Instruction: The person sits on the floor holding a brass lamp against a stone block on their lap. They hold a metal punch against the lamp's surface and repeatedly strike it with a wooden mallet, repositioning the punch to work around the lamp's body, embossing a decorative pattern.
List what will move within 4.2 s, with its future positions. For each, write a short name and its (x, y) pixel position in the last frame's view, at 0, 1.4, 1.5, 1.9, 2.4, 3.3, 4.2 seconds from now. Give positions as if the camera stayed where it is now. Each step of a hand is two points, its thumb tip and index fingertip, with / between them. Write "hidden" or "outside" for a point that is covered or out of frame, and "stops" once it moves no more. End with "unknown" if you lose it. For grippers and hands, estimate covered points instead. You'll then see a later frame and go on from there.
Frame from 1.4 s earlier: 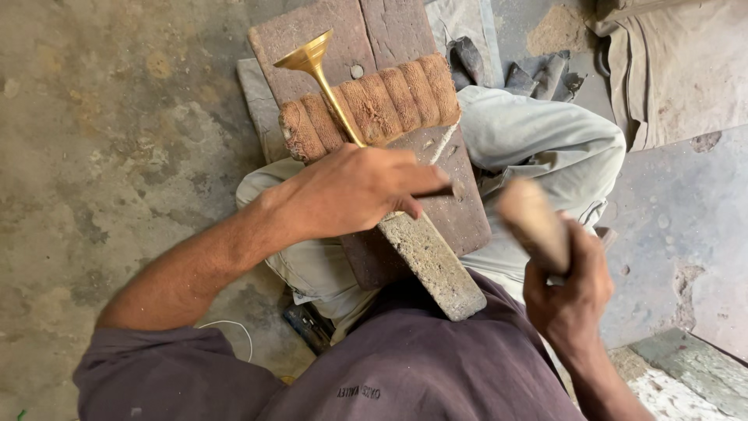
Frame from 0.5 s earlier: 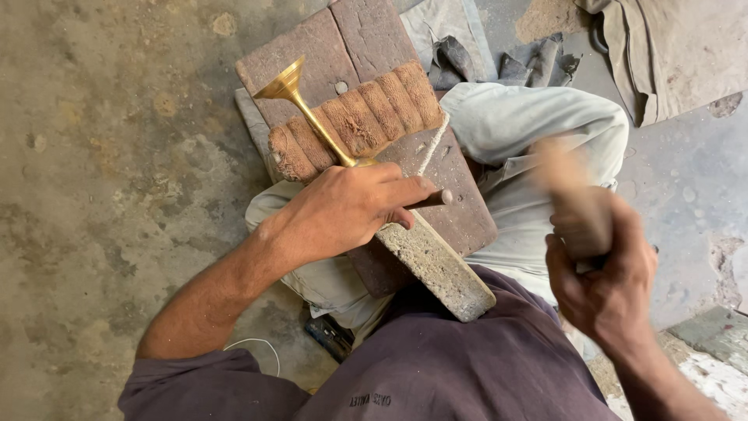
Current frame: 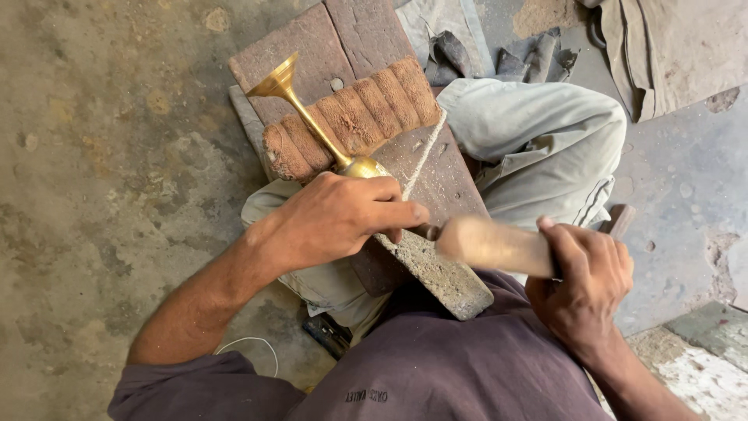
wooden mallet stick: (526, 251) (562, 249) (538, 234) (640, 171) (575, 218) (594, 175) (424, 141)
metal punch: (421, 230) (421, 227) (404, 206) (389, 191) (409, 209) (408, 186) hidden
left hand: (403, 219)/(425, 213) (403, 226)/(424, 217) (404, 218)/(423, 203) (399, 216)/(395, 182) (397, 220)/(418, 199) (401, 204)/(409, 174) (373, 214)/(354, 205)
right hand: (540, 248)/(559, 228) (550, 249)/(561, 221) (555, 234)/(574, 213) (560, 209)/(591, 177) (562, 238)/(565, 197) (583, 200)/(614, 168) (496, 146)/(450, 74)

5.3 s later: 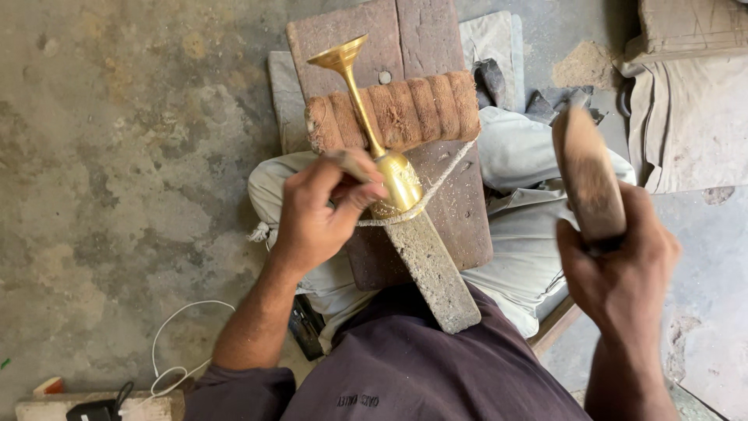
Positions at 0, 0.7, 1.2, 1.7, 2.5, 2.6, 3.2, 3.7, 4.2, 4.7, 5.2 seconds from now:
wooden mallet stick: (594, 187) (420, 128) (586, 88) (534, 50) (429, 163) (433, 174) (442, 182) (572, 156) (568, 163) (542, 145) (594, 70)
metal punch: (356, 170) (314, 215) (385, 167) (389, 173) hidden hidden hidden (443, 175) (460, 182) (399, 171) (392, 171)
left hand: (382, 187)/(374, 178) (338, 216)/(318, 201) (408, 187)/(391, 158) (408, 191)/(389, 168) (393, 202)/(376, 205) (389, 202)/(370, 200) (400, 208)/(384, 196) (435, 193)/(446, 165) (422, 181)/(460, 163) (418, 189)/(402, 172) (409, 197)/(392, 169)
right hand: (566, 214)/(589, 194) (410, 197)/(427, 150) (567, 160)/(592, 95) (557, 105)/(533, 65) (485, 125)/(425, 88) (505, 142)/(436, 96) (550, 153)/(483, 101) (572, 164)/(588, 134) (588, 155)/(592, 138) (583, 153)/(578, 123) (546, 128)/(566, 109)

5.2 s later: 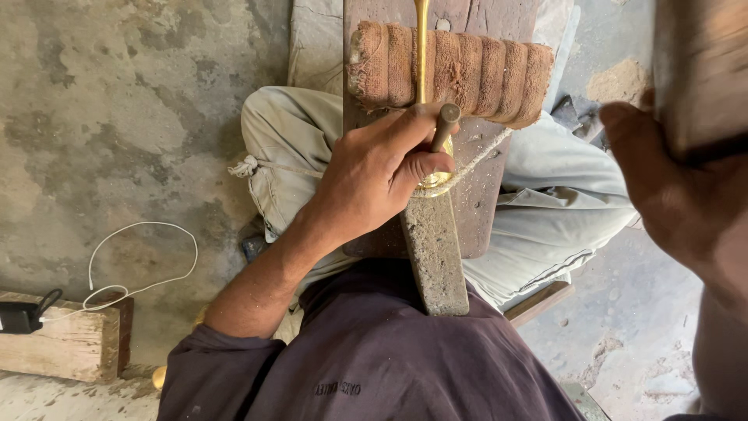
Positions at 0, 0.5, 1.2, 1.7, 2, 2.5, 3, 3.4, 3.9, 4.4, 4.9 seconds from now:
wooden mallet stick: (705, 82) (571, 44) (459, 12) (518, 30) (571, 46) (650, 69) (539, 84) (552, 121) (609, 169) (584, 222) (587, 236)
metal punch: (443, 131) (411, 143) (358, 173) (374, 178) (355, 167) (409, 126) (436, 130) (461, 145) (485, 162) (495, 191) (436, 171)
left hand: (452, 166)/(444, 129) (438, 164)/(419, 150) (386, 185)/(368, 169) (397, 193)/(381, 171) (383, 176)/(367, 159) (437, 143)/(417, 112) (454, 156)/(444, 121) (469, 175)/(464, 137) (467, 190)/(497, 150) (457, 186)/(500, 183) (438, 181)/(454, 178)
right hand: (621, 132)/(651, 117) (607, 89)/(591, 48) (466, 37)/(490, 14) unknown

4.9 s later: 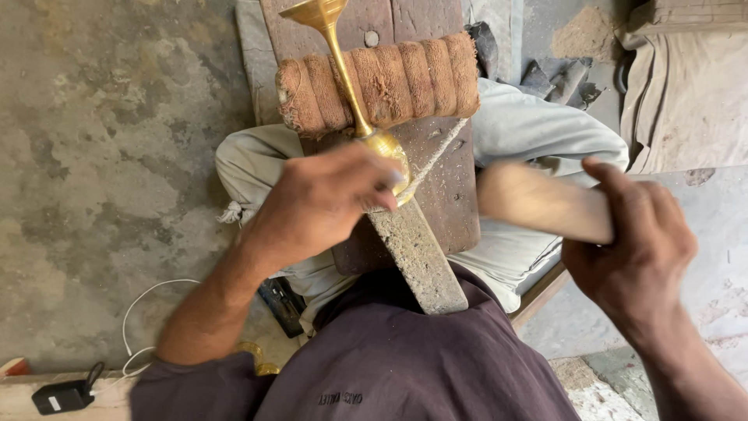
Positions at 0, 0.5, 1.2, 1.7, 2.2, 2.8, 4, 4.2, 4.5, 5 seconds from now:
wooden mallet stick: (561, 207) (589, 107) (424, 107) (446, 172) (388, 143) (535, 125) (587, 182) (601, 183) (540, 174) (571, 77)
metal punch: (389, 181) (378, 147) (350, 180) hidden hidden (431, 150) (459, 164) (470, 180) (460, 171) (390, 153)
left hand: (395, 190)/(407, 184) (404, 168)/(382, 134) (384, 185)/(361, 183) (382, 193)/(346, 182) (377, 191)/(353, 194) (432, 173)/(432, 141) (433, 173)/(449, 151) (442, 171)/(463, 163) (423, 163)/(456, 156) (409, 179)/(388, 152)
right hand: (564, 201)/(594, 160) (606, 135)/(634, 76) (517, 91)/(461, 36) (550, 136)/(492, 69) (527, 118)/(472, 39) (570, 137)/(577, 112) (538, 207)/(572, 184) (541, 204)/(578, 182) (534, 192)/(553, 171) (627, 110)/(617, 64)

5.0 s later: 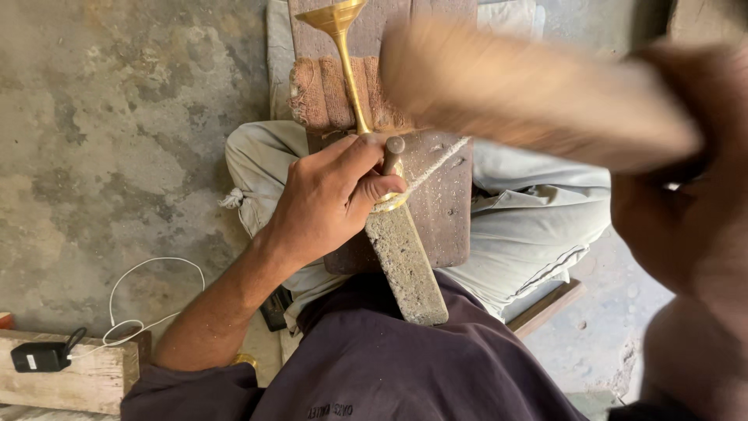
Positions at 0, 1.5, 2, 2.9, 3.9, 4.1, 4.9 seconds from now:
wooden mallet stick: (573, 105) (383, 251) (403, 275) (549, 167) (509, 226) (567, 202) (536, 129)
metal punch: (390, 158) hidden (341, 227) (450, 155) (454, 181) (350, 153) (407, 145)
left hand: (406, 186)/(388, 157) (388, 214)/(371, 195) (393, 220)/(379, 201) (440, 181)/(429, 161) (426, 185)/(439, 181) (384, 181)/(372, 147) (413, 177)/(412, 150)
right hand: (624, 144)/(617, 97) (464, 183)/(441, 160) (490, 198)/(467, 161) (538, 200)/(550, 175) (513, 248)/(524, 225) (530, 232)/(556, 208) (614, 147)/(605, 102)

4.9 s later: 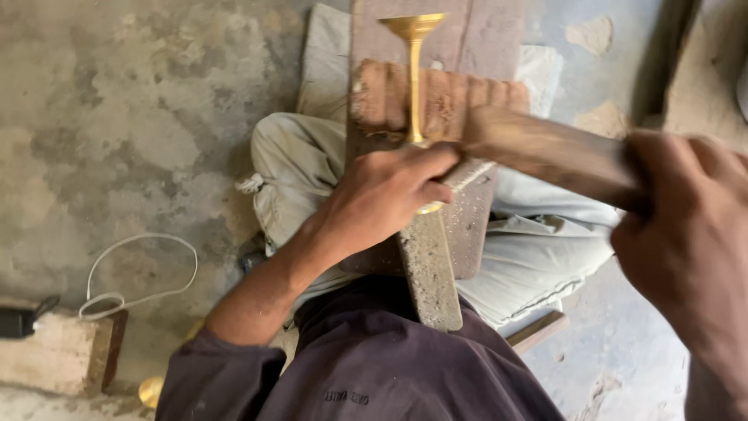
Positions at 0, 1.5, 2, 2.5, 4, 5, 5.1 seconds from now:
wooden mallet stick: (573, 161) (711, 81) (605, 199) (633, 201) (385, 137) (503, 103) (521, 52)
metal punch: (450, 158) (455, 149) (503, 189) (471, 165) hidden hidden (406, 153)
left hand: (450, 188)/(454, 163) (458, 178)/(451, 143) (471, 163)/(511, 163) (449, 172)/(487, 145) (398, 190)/(386, 180) (421, 180)/(408, 163) (425, 178)/(413, 157)
right hand: (640, 187)/(640, 146) (656, 151)/(680, 123) (600, 209)/(623, 196) (616, 214)/(651, 195) (445, 96)/(443, 67) (560, 71)/(547, 35) (568, 68)/(552, 31)

